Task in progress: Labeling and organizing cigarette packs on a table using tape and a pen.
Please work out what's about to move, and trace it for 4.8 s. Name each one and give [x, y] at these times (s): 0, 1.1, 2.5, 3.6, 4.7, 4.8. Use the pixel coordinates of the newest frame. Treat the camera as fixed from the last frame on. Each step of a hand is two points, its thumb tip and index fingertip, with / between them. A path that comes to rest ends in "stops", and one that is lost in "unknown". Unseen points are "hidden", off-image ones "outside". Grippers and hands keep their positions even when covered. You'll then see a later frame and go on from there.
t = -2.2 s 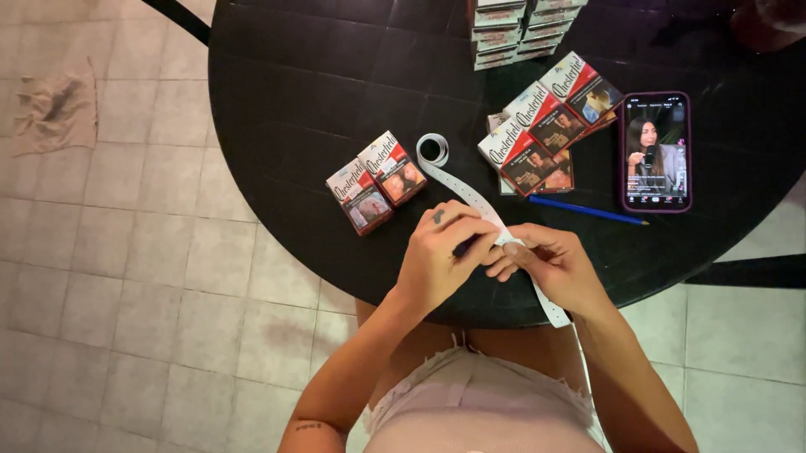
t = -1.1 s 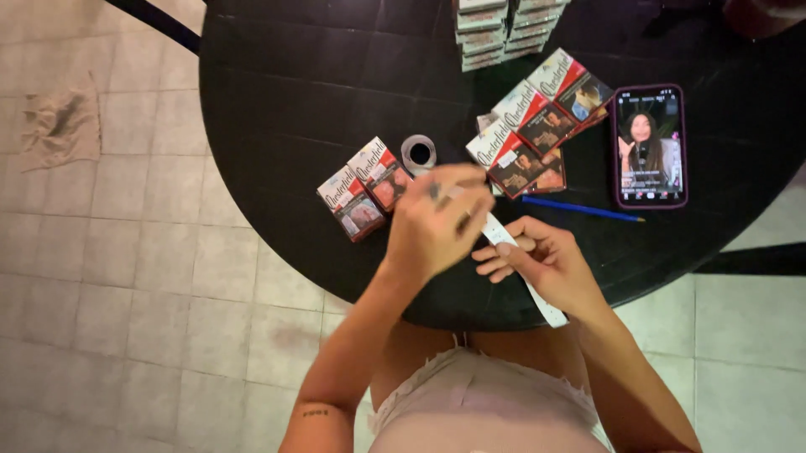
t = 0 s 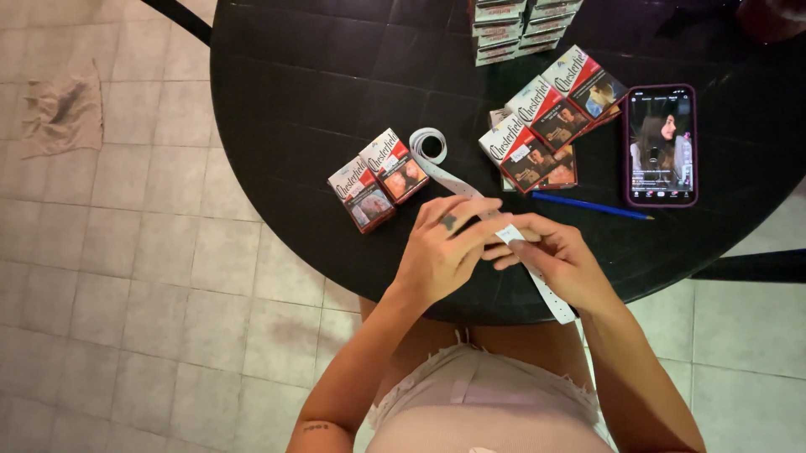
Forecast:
white label tape roll: [469, 191] [486, 215] [475, 205] stops
blue pen: [592, 206] [592, 206] [587, 244] stops
left hand: [485, 227]/[510, 215] [505, 277]/[514, 239] [508, 274]/[519, 238] [507, 273]/[517, 243] stops
right hand: [509, 243]/[489, 230] [664, 284]/[666, 273] [524, 226]/[523, 228] [523, 227]/[521, 235] [525, 223]/[525, 231] [525, 224]/[526, 228]

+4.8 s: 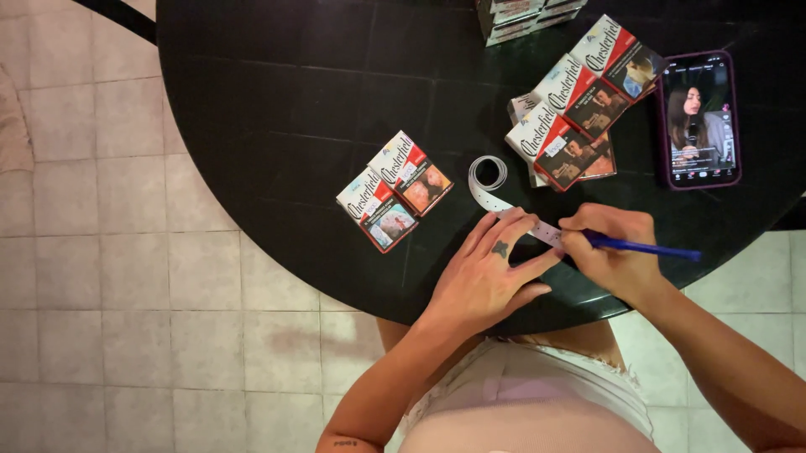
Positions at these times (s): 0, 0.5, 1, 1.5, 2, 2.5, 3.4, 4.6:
white label tape roll: [506, 210] [505, 209] [506, 209] [505, 209] [506, 209] [509, 221] [550, 250] [545, 241]
blue pen: [633, 247] [621, 248] [622, 244] [625, 244] [631, 243] [634, 266] [620, 275] [623, 279]
Chesterfield pack with blue and yellow picture: [617, 58] [617, 58] [617, 58] [617, 58] [617, 58] [617, 58] [617, 58] [657, 28]
left hand: [551, 285]/[556, 250] [552, 286]/[555, 254] [551, 285]/[557, 252] [550, 284]/[557, 251] [551, 284]/[559, 250] [565, 258]/[545, 238] [561, 220]/[565, 218] [670, 78]/outside
right hand: [564, 226]/[566, 231] [545, 237]/[547, 233] [549, 230]/[552, 225] [551, 229]/[552, 222] [554, 226]/[554, 223] [582, 275]/[582, 238] [582, 276]/[573, 256] [588, 269]/[582, 255]

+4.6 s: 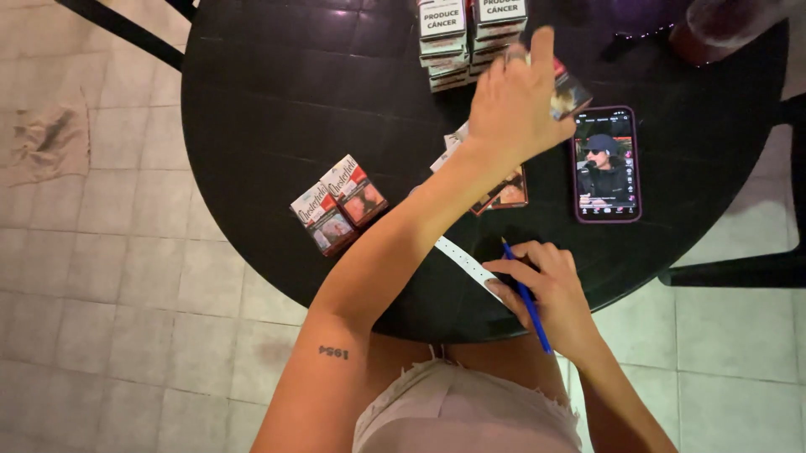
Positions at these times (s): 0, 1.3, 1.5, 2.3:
Chesterfield pack with blue and yellow picture: [554, 83] [507, 227] stops
left hand: [570, 124]/[545, 38] [474, 281]/[455, 250] [470, 275]/[455, 252] [472, 218]/[478, 233]
right hand: [493, 283]/[485, 268] [492, 286]/[527, 291] [487, 285]/[517, 286] [490, 287]/[514, 281]

